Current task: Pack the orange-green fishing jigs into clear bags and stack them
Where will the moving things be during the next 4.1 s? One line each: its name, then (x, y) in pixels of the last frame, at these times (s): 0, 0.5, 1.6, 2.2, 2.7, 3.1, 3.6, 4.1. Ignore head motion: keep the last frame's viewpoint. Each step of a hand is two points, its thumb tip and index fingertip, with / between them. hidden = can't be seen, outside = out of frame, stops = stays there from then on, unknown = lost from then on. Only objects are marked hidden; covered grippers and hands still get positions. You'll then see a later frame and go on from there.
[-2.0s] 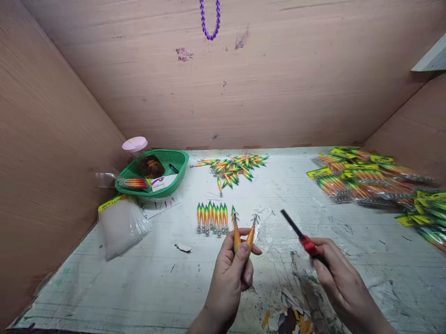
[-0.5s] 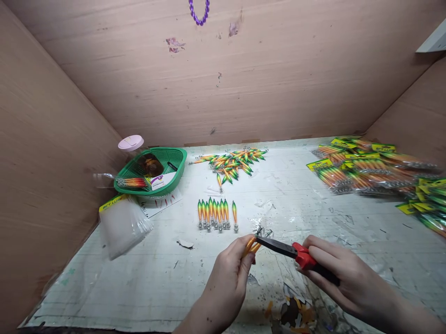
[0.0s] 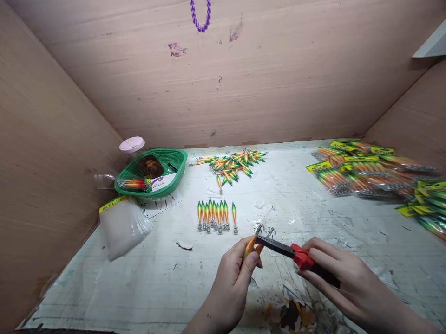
red and black pliers: (300, 255) (313, 239) (309, 233) stops
pair of orange-green jigs: (254, 247) (177, 212) (189, 213) stops
orange-green fishing jig: hidden hidden hidden (210, 177) (212, 185) (224, 191) (241, 197) (243, 206)
orange-green fishing jig: hidden hidden hidden hidden (250, 170) (261, 183) (263, 197) (256, 205)
left hand: (260, 251)/(264, 257) (183, 210)/(189, 209) (208, 189)/(208, 188) (215, 175)/(211, 174) (223, 185)/(223, 182) (235, 193)/(237, 187) (246, 199)/(248, 193) (248, 208)/(244, 202)
right hand: (301, 268)/(302, 275) (311, 247)/(313, 245) (308, 243)/(314, 236) (224, 176)/(228, 171) (265, 177)/(266, 179) (276, 186)/(277, 186) (269, 193)/(262, 190) (249, 196)/(249, 197)

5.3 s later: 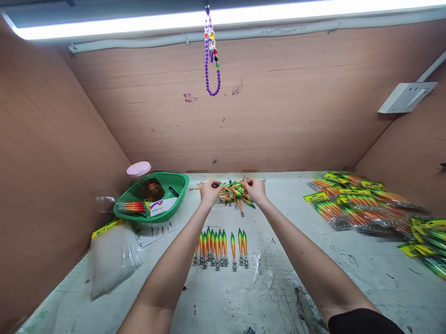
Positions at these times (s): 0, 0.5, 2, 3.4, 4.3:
red and black pliers: (308, 274) (308, 274) (308, 274) (308, 274) (309, 309)
orange-green fishing jig: (222, 185) (224, 180) (260, 242) (231, 241) (254, 280)
orange-green fishing jig: (240, 186) (250, 187) (277, 242) (252, 241) (252, 241)
left hand: (222, 182)/(220, 181) (224, 177)/(223, 174) (260, 236)/(262, 219) (232, 246)/(225, 240) (263, 286)/(258, 276)
right hand: (239, 182)/(241, 179) (248, 178)/(250, 175) (279, 216)/(278, 222) (270, 236)/(278, 241) (310, 326)/(307, 324)

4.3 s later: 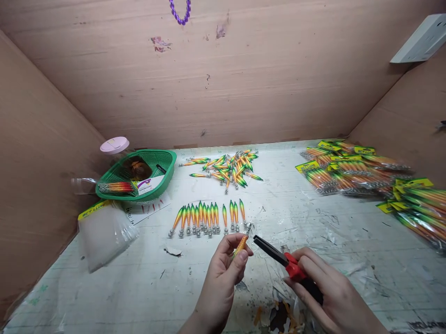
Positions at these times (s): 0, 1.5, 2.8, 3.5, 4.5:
red and black pliers: (293, 266) (293, 267) (316, 239) (349, 251) hidden
orange-green fishing jig: (240, 246) (245, 246) (258, 208) stops
orange-green fishing jig: hidden hidden (258, 158) (278, 212) (268, 210)
left hand: (249, 249)/(246, 240) (243, 244)/(253, 244) (263, 160)/(261, 157) (279, 219)/(272, 209) (241, 189)/(250, 190)
right hand: (291, 277)/(289, 276) (290, 278)/(300, 290) (303, 245)/(305, 244) (314, 260)/(313, 267) unknown

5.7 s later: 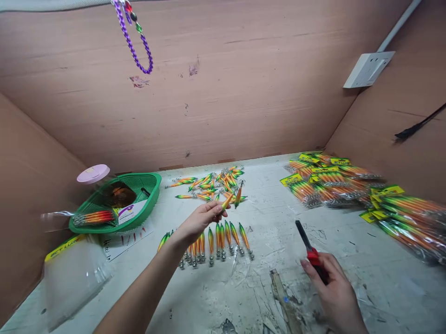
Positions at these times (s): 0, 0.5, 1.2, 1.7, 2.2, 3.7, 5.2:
red and black pliers: (313, 257) (296, 237) (302, 242) (290, 245) (283, 250) (307, 253) (292, 301)
orange-green fishing jig: (226, 203) (266, 246) (270, 257) (260, 248) (263, 247) (250, 232) (250, 232)
orange-green fishing jig: (238, 196) (282, 233) (286, 239) (279, 243) (272, 242) (257, 231) (257, 231)
orange-green fishing jig: hidden (241, 215) (241, 215) (241, 215) (241, 215) (244, 212) (236, 255)
left hand: (225, 205)/(229, 212) (265, 253)/(271, 255) (267, 263)/(278, 267) (270, 262)/(264, 252) (275, 264)/(256, 255) (249, 209)/(247, 206) (233, 252)/(224, 254)
right hand: (301, 259)/(304, 262) (278, 242)/(280, 236) (284, 249)/(288, 242) (279, 252)/(271, 243) (272, 255)/(267, 246) (297, 254)/(291, 247) (287, 311)/(297, 329)

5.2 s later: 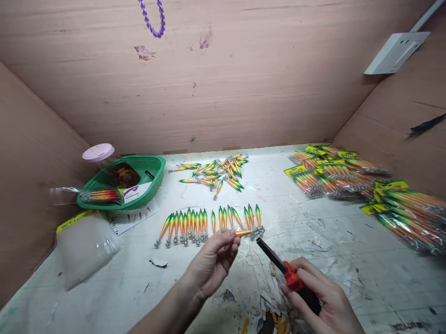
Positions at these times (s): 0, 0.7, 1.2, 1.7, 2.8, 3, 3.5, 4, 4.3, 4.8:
red and black pliers: (291, 276) (288, 283) (291, 283) (290, 272) (282, 281) (287, 276) (286, 287) (290, 290) (287, 289) (284, 287)
orange-green fishing jig: (241, 234) (241, 255) (241, 255) (232, 236) (265, 217) stops
orange-green fishing jig: (219, 187) (219, 187) (219, 187) (219, 187) (221, 184) (238, 212) (246, 252) (242, 257) (240, 254) (239, 254)
left hand: (237, 232)/(229, 234) (239, 260)/(248, 250) (236, 265)/(250, 250) (234, 239)/(243, 236) (233, 185)/(229, 185) (240, 202)/(232, 201) (251, 259)/(241, 252) (238, 254)/(249, 256) (240, 255)/(247, 271) (237, 260)/(251, 250)
right hand: (286, 285)/(294, 300) (285, 294)/(288, 308) (290, 291)/(293, 305) (290, 281)/(295, 292) (288, 289)/(281, 285) (284, 286)/(283, 286) (279, 296)/(282, 306) (283, 300)/(286, 310) stops

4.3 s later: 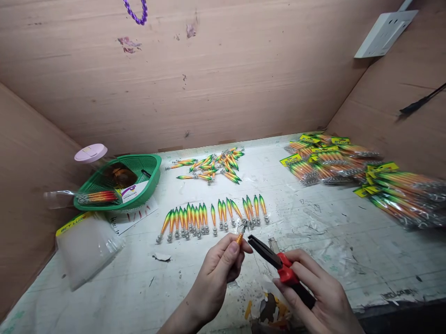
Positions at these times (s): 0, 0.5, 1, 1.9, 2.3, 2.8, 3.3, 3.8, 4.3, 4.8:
red and black pliers: (286, 269) (283, 268) (285, 269) (280, 268) (278, 270) (277, 267) (279, 268) (280, 264) (279, 263) (278, 268)
orange-green fishing jig: (240, 240) (238, 240) (236, 243) (234, 244) (232, 245) (231, 247) (232, 252) (229, 254) (230, 256) (235, 263)
left hand: (239, 240)/(247, 256) (237, 246)/(250, 236) (236, 250)/(248, 241) (234, 254)/(243, 237) (233, 251)/(244, 252) (234, 252)/(233, 269) (235, 253)/(234, 269) (230, 254)/(224, 267) (230, 257)/(225, 270) (233, 263)/(230, 279)
right hand: (283, 279)/(285, 286) (281, 276)/(283, 287) (284, 280)/(285, 290) (277, 279)/(284, 293) (275, 282)/(282, 295) (273, 278)/(285, 290) (275, 280)/(287, 291) (277, 275)/(286, 284) (279, 277)/(287, 287) (276, 278)/(287, 288)

